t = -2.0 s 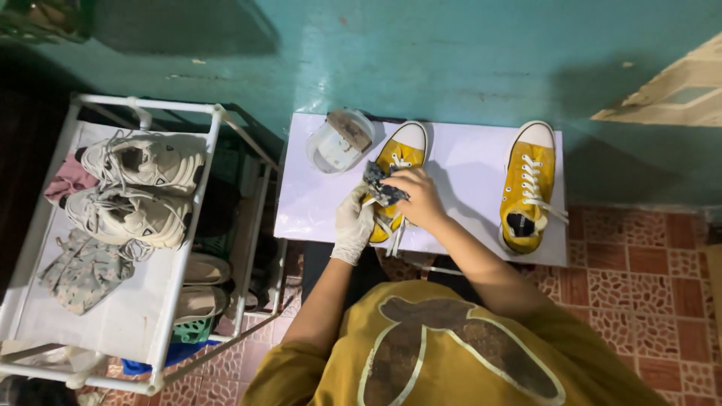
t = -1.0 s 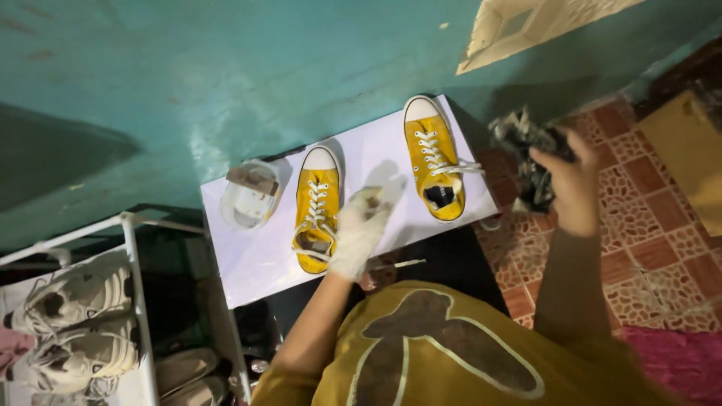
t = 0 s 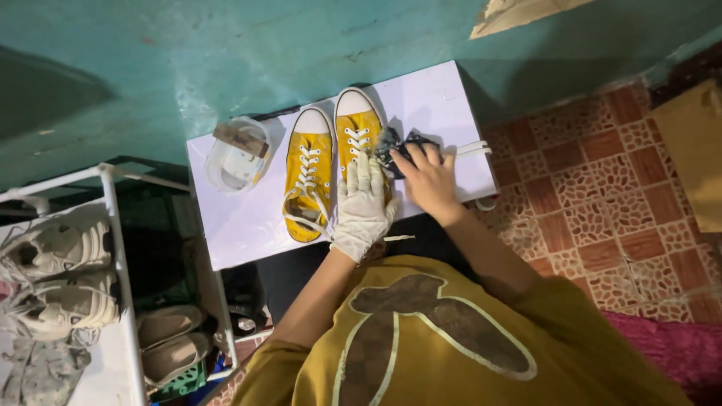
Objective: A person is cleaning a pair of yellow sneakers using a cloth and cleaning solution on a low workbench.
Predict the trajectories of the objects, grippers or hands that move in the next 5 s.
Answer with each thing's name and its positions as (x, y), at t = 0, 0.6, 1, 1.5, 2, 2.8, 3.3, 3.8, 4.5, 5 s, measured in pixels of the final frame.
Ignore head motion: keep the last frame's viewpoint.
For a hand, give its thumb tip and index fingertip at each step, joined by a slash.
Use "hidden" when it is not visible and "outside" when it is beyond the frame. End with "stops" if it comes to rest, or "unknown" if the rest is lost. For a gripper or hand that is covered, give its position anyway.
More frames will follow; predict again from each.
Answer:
yellow canvas sneaker: (308, 175) (308, 175) (308, 175) (308, 175) (308, 175) (304, 181) (305, 178) (297, 185) (309, 177) (296, 186)
yellow canvas sneaker: (361, 152) (361, 152) (368, 160) (410, 140) (419, 136) stops
dark patterned cloth: (400, 149) (401, 145) (500, 146) (544, 182) (541, 144) (339, 216) (313, 199) (386, 188) (307, 189) (404, 221)
left hand: (398, 204)/(374, 162) (395, 208)/(372, 163) (370, 197)/(351, 157) (404, 169)/(398, 147) (266, 194)/(267, 190) (283, 211)/(282, 198) (288, 215)/(290, 209) (361, 278)/(349, 269) (293, 211)/(281, 188) (301, 235)/(282, 203)
right hand: (409, 178)/(392, 155) (411, 166)/(394, 146) (500, 158)/(502, 131) (530, 180)/(550, 168) (547, 143)/(559, 124) (361, 231)/(339, 216) (317, 217)/(305, 191) (370, 195)/(381, 166) (324, 213)/(310, 186) (394, 236)/(396, 212)

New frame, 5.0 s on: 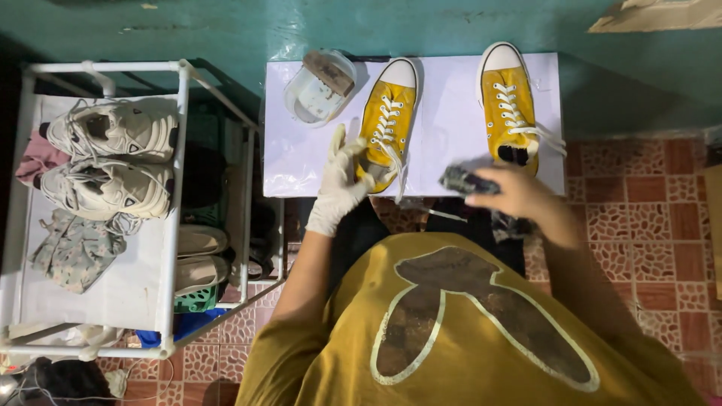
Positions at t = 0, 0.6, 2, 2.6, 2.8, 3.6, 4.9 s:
dark patterned cloth: (479, 192) (369, 167) (361, 147) (445, 49) (400, 52) (425, 73) (415, 111)
left hand: (375, 178)/(367, 140) (386, 194)/(371, 167) (384, 196)/(381, 181) (381, 187)/(379, 157) (400, 192)/(389, 173) (395, 197)/(385, 179) (389, 148)/(398, 128)
right hand: (467, 203)/(470, 181) (377, 180)/(372, 161) (353, 165)/(366, 149) (476, 30)/(469, 37) (393, 62)/(401, 58) (411, 71)/(430, 70) (402, 116)/(412, 104)

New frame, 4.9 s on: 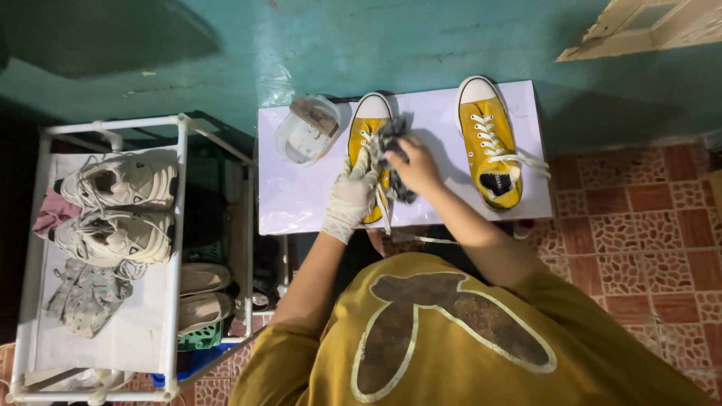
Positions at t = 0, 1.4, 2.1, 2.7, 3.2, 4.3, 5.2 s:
yellow canvas sneaker: (370, 156) (365, 169) (357, 169) (362, 173) (362, 167) (365, 173) (361, 173)
dark patterned cloth: (393, 149) (366, 132) (373, 201) (365, 124) (389, 234) (406, 199) (389, 213)
left hand: (373, 182)/(380, 163) (356, 176)/(358, 170) (353, 172)/(357, 167) (346, 166)/(351, 161) (346, 171)/(349, 162) (361, 179)/(358, 165) (349, 187)/(353, 147)
right hand: (379, 155)/(390, 141) (369, 156)/(360, 132) (363, 209)/(365, 196) (367, 144)/(363, 125) (365, 224)/(363, 215) (374, 179)/(370, 173) (382, 208)/(373, 195)

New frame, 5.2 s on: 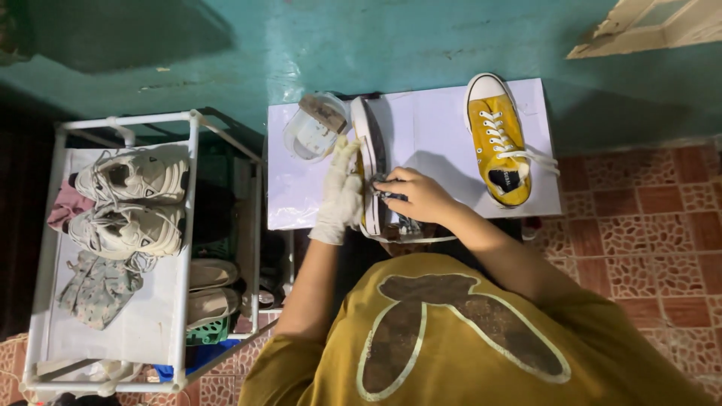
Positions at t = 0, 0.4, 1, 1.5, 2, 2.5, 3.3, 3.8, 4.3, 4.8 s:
dark patterned cloth: (395, 206) (428, 141) (393, 161) (379, 124) (376, 136) (389, 126) (384, 136) (408, 171) (366, 120) (366, 116)
left hand: (356, 181)/(360, 141) (371, 164)/(353, 130) (375, 168)/(360, 135) (373, 167)/(357, 137) (375, 167)/(358, 134) (376, 169)/(360, 136) (370, 167)/(356, 135) (371, 168)/(355, 136) (372, 167)/(354, 137) (378, 169)/(361, 135)
right hand: (388, 201)/(379, 188) (420, 125)/(414, 110) (383, 160)/(385, 153) (379, 138)/(367, 121) (375, 129)/(362, 114) (388, 102)/(377, 90) (366, 109)/(350, 102) (395, 150)/(387, 151) (373, 129)/(367, 116) (374, 128)/(360, 115)

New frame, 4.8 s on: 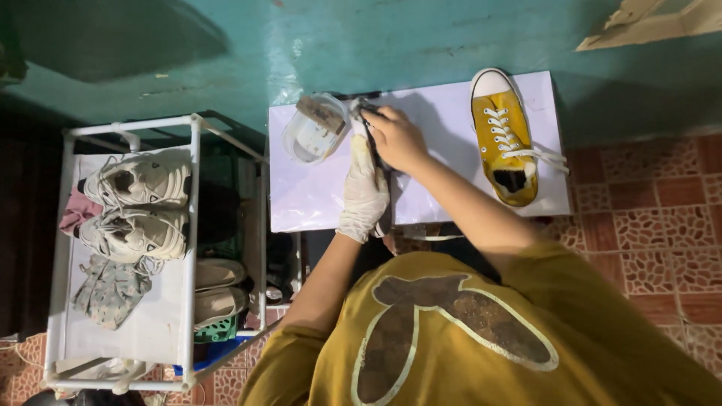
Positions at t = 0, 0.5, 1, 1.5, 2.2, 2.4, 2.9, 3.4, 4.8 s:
dark patterned cloth: (367, 116) (415, 155) (398, 170) (397, 180) (399, 203) (382, 197) (395, 192) (388, 204) (388, 212)
left hand: (379, 170)/(361, 137) (392, 202)/(352, 145) (390, 246)/(369, 167) (389, 250)/(372, 168) (397, 226)/(373, 164) (397, 227)/(372, 166) (400, 228)/(370, 165) (402, 229)/(367, 165) (408, 236)/(362, 168)
right hand: (374, 128)/(360, 115) (403, 139)/(397, 123) (393, 178)/(394, 167) (391, 193)/(393, 178) (400, 205)/(390, 194) (388, 211)/(376, 198) (391, 191)/(381, 167) (394, 211)/(371, 200) (394, 225)/(374, 212)

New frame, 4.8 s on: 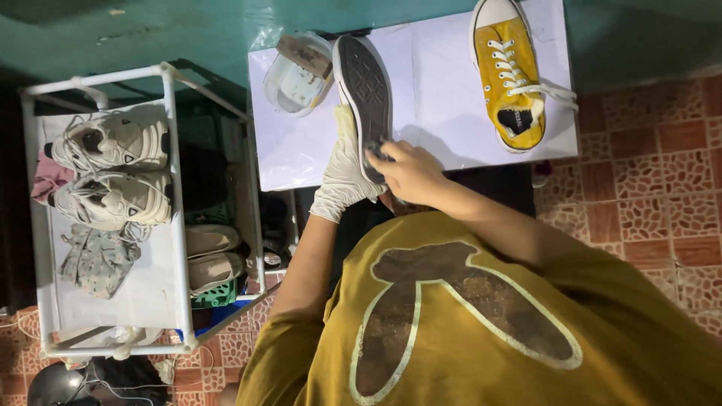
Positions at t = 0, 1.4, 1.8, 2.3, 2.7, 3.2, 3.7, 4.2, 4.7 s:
yellow canvas sneaker: (509, 74) (509, 74) (509, 74) (509, 74) (509, 74) (509, 74) (509, 74) (503, 65) (481, 82)
dark patterned cloth: (381, 158) (373, 65) (373, 80) (411, 111) (364, 86) (412, 147) (413, 129) (392, 126) (416, 117)
left hand: (403, 178)/(350, 104) (400, 175)/(353, 102) (399, 180)/(353, 103) (397, 183)/(350, 102) (396, 190)/(351, 106) (396, 198)/(354, 106) (435, 160)/(399, 94) (400, 131)/(365, 86) (424, 131)/(400, 81)
right hand: (388, 171)/(366, 158) (346, 36)/(349, 55) (375, 110)/(361, 72) (406, 128)/(385, 106) (378, 115)/(349, 96) (427, 166)/(401, 148) (419, 152)/(419, 122) (491, 123)/(514, 95) (492, 118)/(499, 106)

